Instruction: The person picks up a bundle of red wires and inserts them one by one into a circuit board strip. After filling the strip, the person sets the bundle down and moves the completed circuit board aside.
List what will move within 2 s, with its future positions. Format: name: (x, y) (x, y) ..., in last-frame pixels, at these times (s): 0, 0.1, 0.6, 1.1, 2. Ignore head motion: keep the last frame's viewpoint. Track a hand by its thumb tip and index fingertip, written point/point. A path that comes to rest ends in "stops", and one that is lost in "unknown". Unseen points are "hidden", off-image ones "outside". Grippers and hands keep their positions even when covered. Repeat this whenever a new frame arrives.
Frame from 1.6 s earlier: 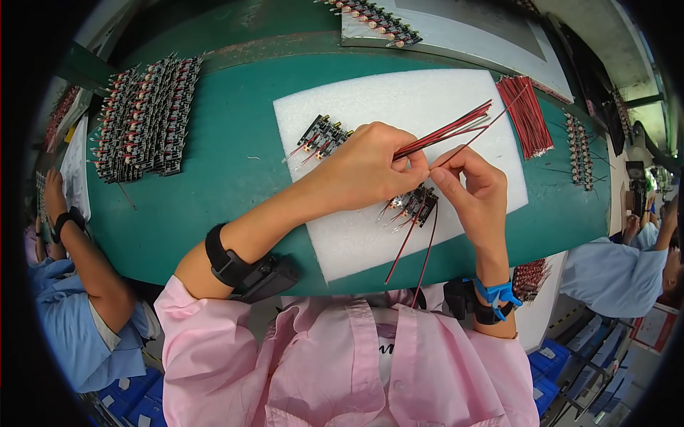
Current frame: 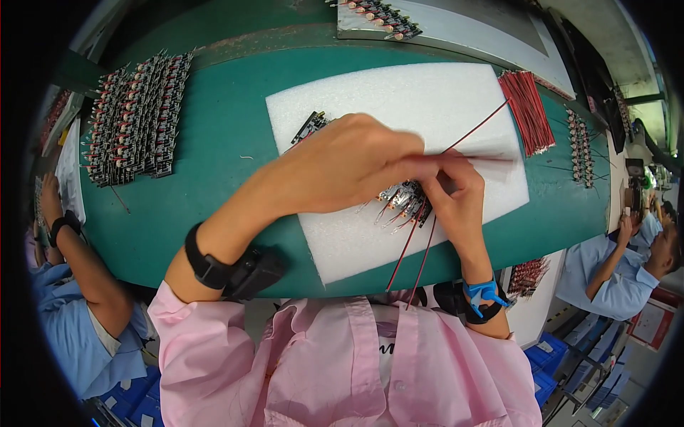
bundle of red wires: (454, 160) (434, 197) (380, 251) stops
left hand: (430, 155)/(392, 154) (397, 190)/(375, 175) (350, 234)/(342, 224) stops

